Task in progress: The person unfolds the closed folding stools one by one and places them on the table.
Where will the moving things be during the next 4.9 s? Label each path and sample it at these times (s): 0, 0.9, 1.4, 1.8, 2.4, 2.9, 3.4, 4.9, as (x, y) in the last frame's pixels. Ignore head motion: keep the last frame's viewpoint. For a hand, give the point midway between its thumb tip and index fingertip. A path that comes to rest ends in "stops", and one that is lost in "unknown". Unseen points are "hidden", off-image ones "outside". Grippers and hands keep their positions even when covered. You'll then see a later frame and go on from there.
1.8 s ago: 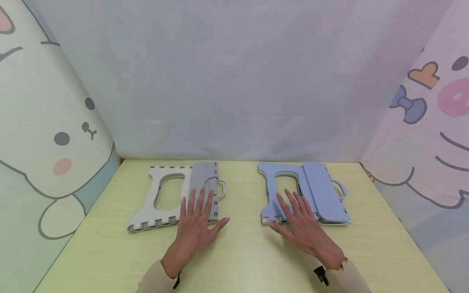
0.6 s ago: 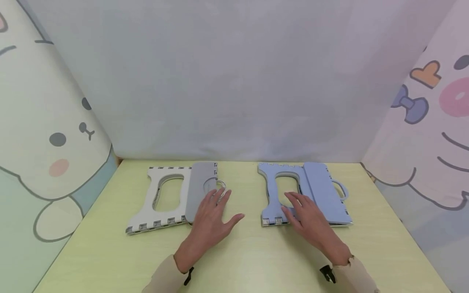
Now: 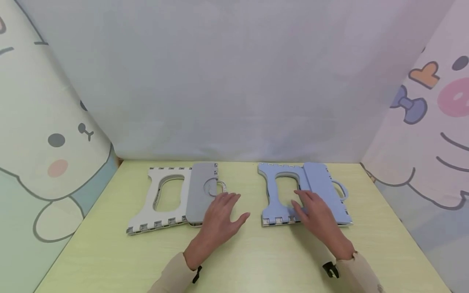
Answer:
left hand: (244, 208) (256, 210) (259, 210) (265, 210) (272, 211) (278, 212) (282, 212) (296, 215)
right hand: (296, 200) (306, 197) (313, 194) (318, 190) (326, 190) (331, 190) (336, 190) (349, 192)

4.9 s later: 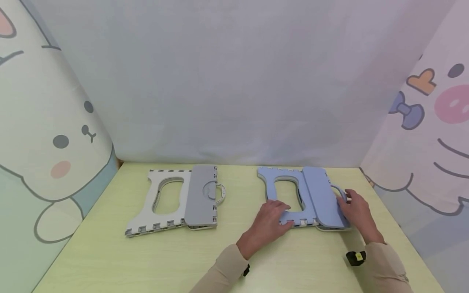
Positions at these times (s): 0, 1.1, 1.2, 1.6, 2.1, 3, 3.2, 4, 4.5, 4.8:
right hand: (347, 196) (346, 196) (345, 196) (345, 196) (346, 196) (348, 195) (350, 194) (353, 190) (356, 188) (359, 187)

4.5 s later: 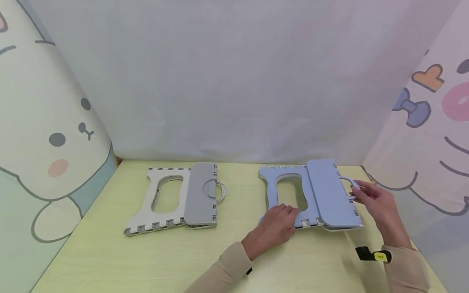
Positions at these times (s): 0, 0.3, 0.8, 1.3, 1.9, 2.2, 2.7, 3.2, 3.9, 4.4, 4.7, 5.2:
blue and white folding stool: (310, 194) (311, 193) (313, 194) (316, 194) (317, 193) (318, 194) (319, 194) (321, 193) (323, 191) stops
left hand: (297, 223) (300, 223) (301, 224) (303, 225) (303, 225) (304, 226) (303, 226) (303, 226) (306, 227) (308, 228) stops
right hand: (359, 187) (362, 186) (364, 185) (369, 184) (371, 184) (377, 183) (379, 182) (377, 178) (378, 170) (377, 166) (377, 163) (374, 160)

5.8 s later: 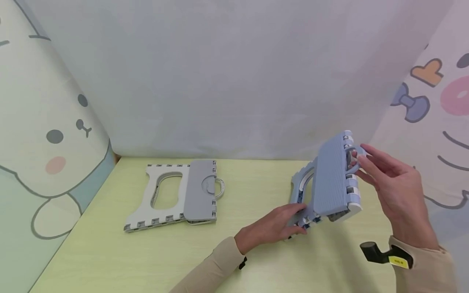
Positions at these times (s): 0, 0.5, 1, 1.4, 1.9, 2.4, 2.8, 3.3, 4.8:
right hand: (366, 154) (361, 152) (356, 150) (353, 148) (349, 148) (344, 146) (341, 148) (345, 152) (340, 188)

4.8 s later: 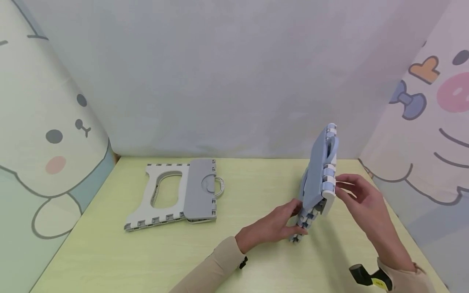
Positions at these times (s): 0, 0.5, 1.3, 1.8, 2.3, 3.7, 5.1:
right hand: (338, 185) (333, 193) (326, 199) (320, 205) (317, 207) (313, 212) (323, 213)

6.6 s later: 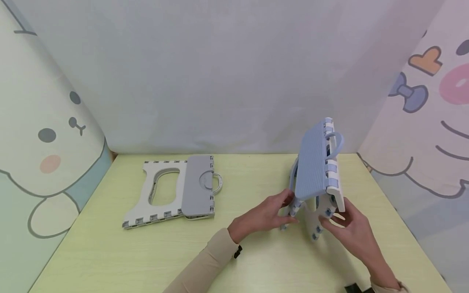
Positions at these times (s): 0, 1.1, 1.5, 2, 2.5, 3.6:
right hand: (328, 208) (333, 207) (334, 207) (336, 207) (338, 207) (341, 208)

